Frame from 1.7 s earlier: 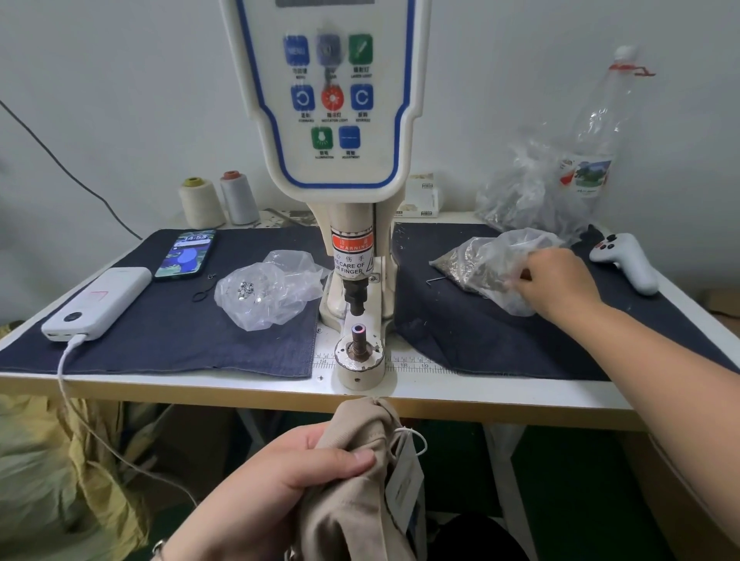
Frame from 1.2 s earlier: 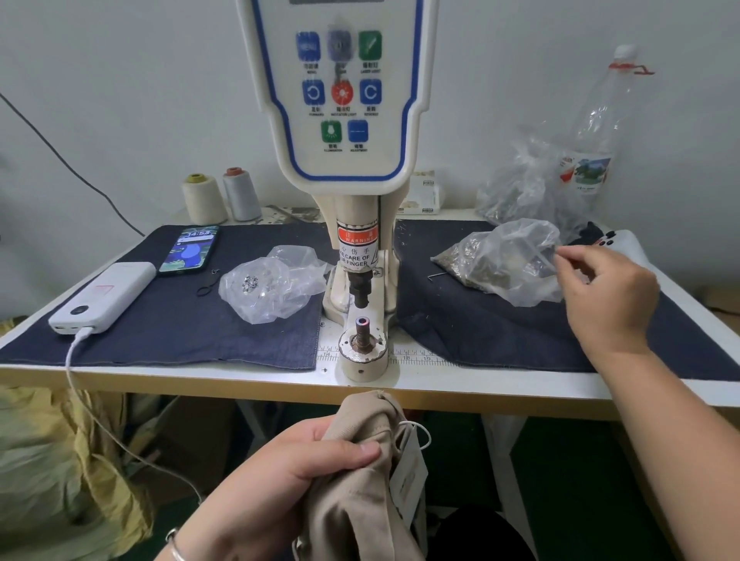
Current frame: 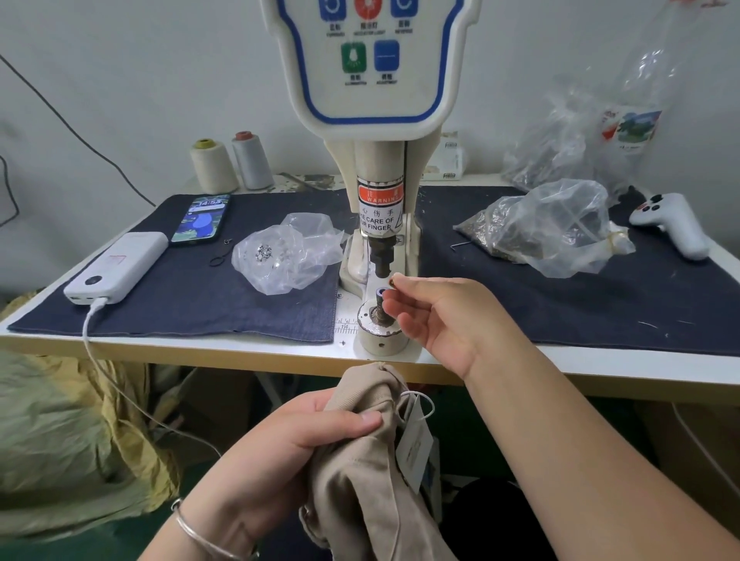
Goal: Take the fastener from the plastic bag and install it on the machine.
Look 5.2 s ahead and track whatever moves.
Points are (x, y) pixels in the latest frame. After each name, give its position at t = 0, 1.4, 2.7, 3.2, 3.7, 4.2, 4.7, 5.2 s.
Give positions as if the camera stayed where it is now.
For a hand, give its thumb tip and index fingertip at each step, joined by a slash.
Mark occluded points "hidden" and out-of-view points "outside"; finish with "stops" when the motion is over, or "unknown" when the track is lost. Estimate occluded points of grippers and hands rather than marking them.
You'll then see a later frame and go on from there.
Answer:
beige pants with paper tag: (370, 468) (368, 478) (338, 467) (288, 464) (226, 437) (199, 407) (211, 405) (210, 407)
left hand: (381, 430)/(401, 425) (383, 433)/(401, 426) (343, 393)/(366, 395) (287, 368)/(314, 363) (199, 317)/(235, 315) (188, 317)/(226, 318) (204, 308)/(227, 312) (203, 313)/(228, 313)
right hand: (390, 282)/(387, 286) (390, 290)/(375, 277) (404, 289)/(371, 279) (395, 332)/(375, 324) (277, 241)/(257, 236) (288, 255)/(276, 252) (292, 245)/(279, 247) (289, 251)/(276, 254)

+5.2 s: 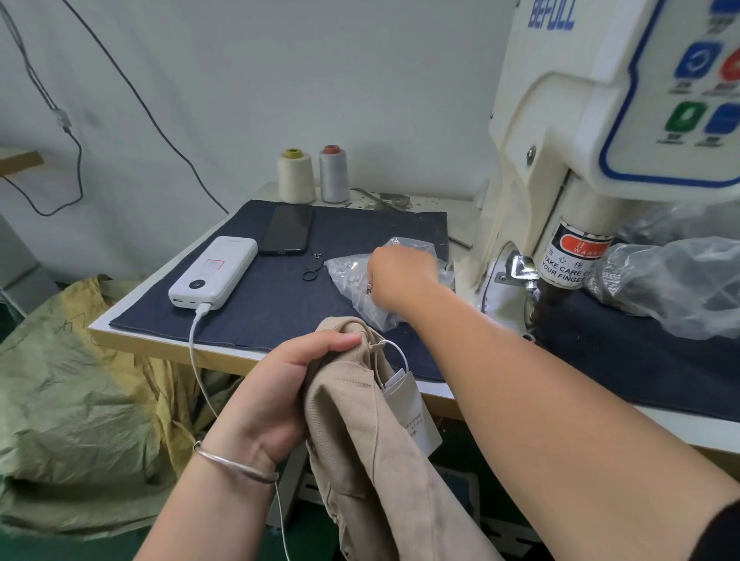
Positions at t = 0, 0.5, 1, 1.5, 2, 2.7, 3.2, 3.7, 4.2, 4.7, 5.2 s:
beige pants with paper tag: (372, 451) (374, 455) (376, 456) (377, 456) (376, 458) (379, 459) (416, 502) (484, 519) (500, 514) stops
small silver fastener tack: hidden hidden hidden hidden hidden hidden (464, 364) (615, 430) (548, 327) (527, 329) (526, 327)
left hand: (365, 346)/(382, 347) (365, 348)/(384, 351) (368, 349)/(383, 354) (368, 345)/(384, 352) (367, 348)/(383, 351) (368, 352)/(383, 356) (413, 378)/(431, 370) (469, 386)/(484, 395) (492, 393)/(495, 391) (488, 400)/(483, 385) (480, 390)/(491, 392)
right hand: (392, 275)/(381, 277) (391, 275)/(384, 276) (391, 277)/(382, 279) (395, 277)/(388, 282) (397, 275)/(391, 280) (388, 259)/(388, 263) (461, 359)/(467, 372) (643, 446)/(595, 423) (551, 329)/(547, 330) (529, 324)/(529, 328) (525, 326)/(526, 329)

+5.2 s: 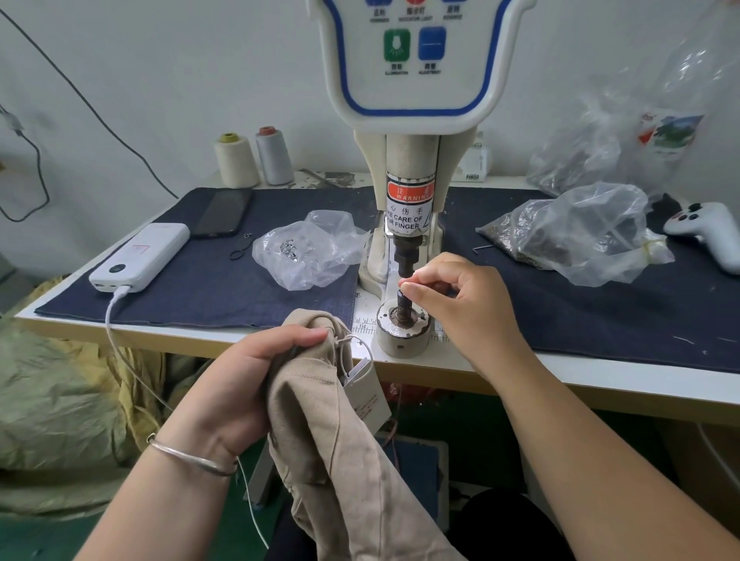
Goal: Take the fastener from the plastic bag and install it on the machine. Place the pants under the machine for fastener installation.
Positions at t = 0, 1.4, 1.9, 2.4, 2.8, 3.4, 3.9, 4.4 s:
beige pants with paper tag: (335, 451) (410, 485) (429, 464) (400, 482) (427, 472) (466, 476) (462, 495) (426, 490)
left hand: (331, 340)/(349, 342) (405, 377)/(422, 367) (398, 353)/(428, 345) (466, 385)/(479, 386) (419, 365)/(434, 373) (398, 364)/(421, 333) (423, 433)/(414, 403) (400, 363)/(391, 381)
right hand: (402, 282)/(401, 284) (472, 441)/(438, 408) (458, 383)/(425, 355) (425, 487)/(399, 336) (507, 451)/(489, 431) (501, 341)/(461, 326) (514, 400)/(469, 361) (476, 456)/(466, 394)

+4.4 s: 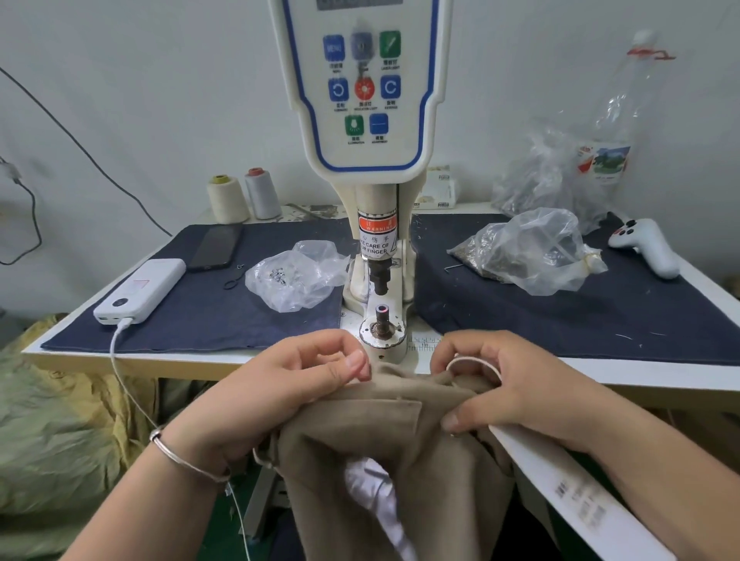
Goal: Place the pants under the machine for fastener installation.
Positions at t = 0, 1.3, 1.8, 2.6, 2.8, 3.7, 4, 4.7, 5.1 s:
beige pants with paper tag: (399, 463) (406, 400) (408, 406) (400, 410) (401, 411) (400, 412) (399, 415) (401, 412) (404, 410)
left hand: (373, 360)/(368, 378) (355, 278)/(334, 299) (361, 289)/(349, 314) (359, 309)/(357, 321) (358, 310)/(357, 321) (360, 306)/(365, 314) (356, 303)/(367, 312) (353, 310)/(362, 317) (353, 315)/(361, 318)
right hand: (439, 434)/(429, 384) (413, 301)/(420, 302) (402, 304)/(428, 312) (415, 319)/(439, 313) (419, 319)/(440, 314) (426, 317)/(442, 310) stops

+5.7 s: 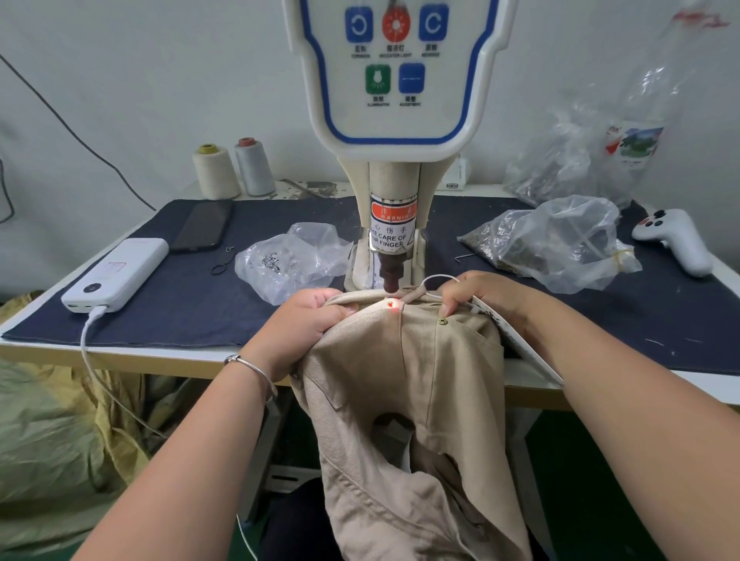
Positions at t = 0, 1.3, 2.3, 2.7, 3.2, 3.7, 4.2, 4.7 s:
beige pants with paper tag: (410, 416) (422, 492) outside outside outside outside (377, 520) (450, 526)
left hand: (356, 312)/(365, 317) (367, 396)/(379, 398) (449, 530)/(434, 382) (413, 539)/(441, 472) (343, 428)/(399, 403) outside/(421, 329) (313, 434)/(335, 413) (249, 445)/(305, 400)
right hand: (443, 315)/(460, 310) (501, 410)/(460, 393) (447, 462)/(426, 488) (494, 301)/(437, 409) outside/(493, 513) (430, 483)/(402, 470) outside/(479, 521) (516, 343)/(466, 368)

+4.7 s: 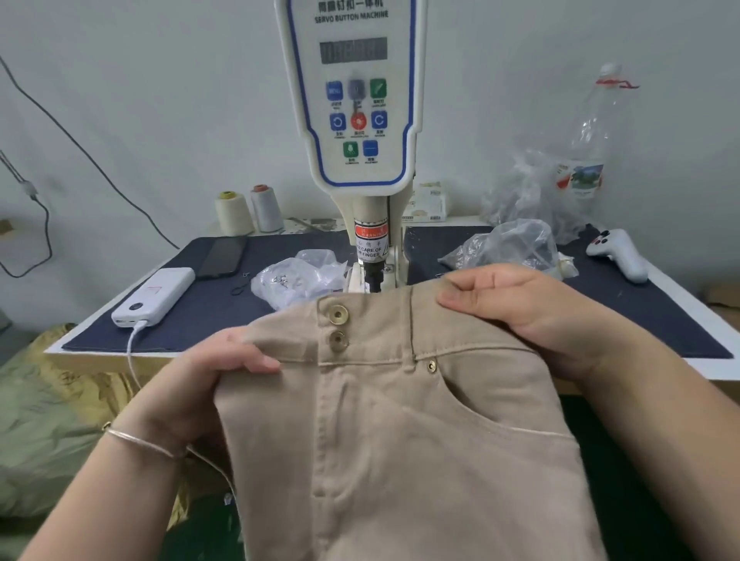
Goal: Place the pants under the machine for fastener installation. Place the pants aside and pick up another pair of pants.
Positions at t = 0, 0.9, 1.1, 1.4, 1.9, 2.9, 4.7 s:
beige pants with paper tag: (405, 428) (395, 450) (408, 448) (373, 448) (97, 487) outside outside
left hand: (271, 384)/(309, 363) (344, 397)/(369, 374) (342, 455)/(363, 437) (313, 393)/(334, 388) outside/(32, 342) outside unknown
right hand: (436, 300)/(410, 322) (400, 356)/(408, 347) (374, 334)/(381, 334) (360, 320)/(351, 318) (228, 376)/(216, 337) outside outside

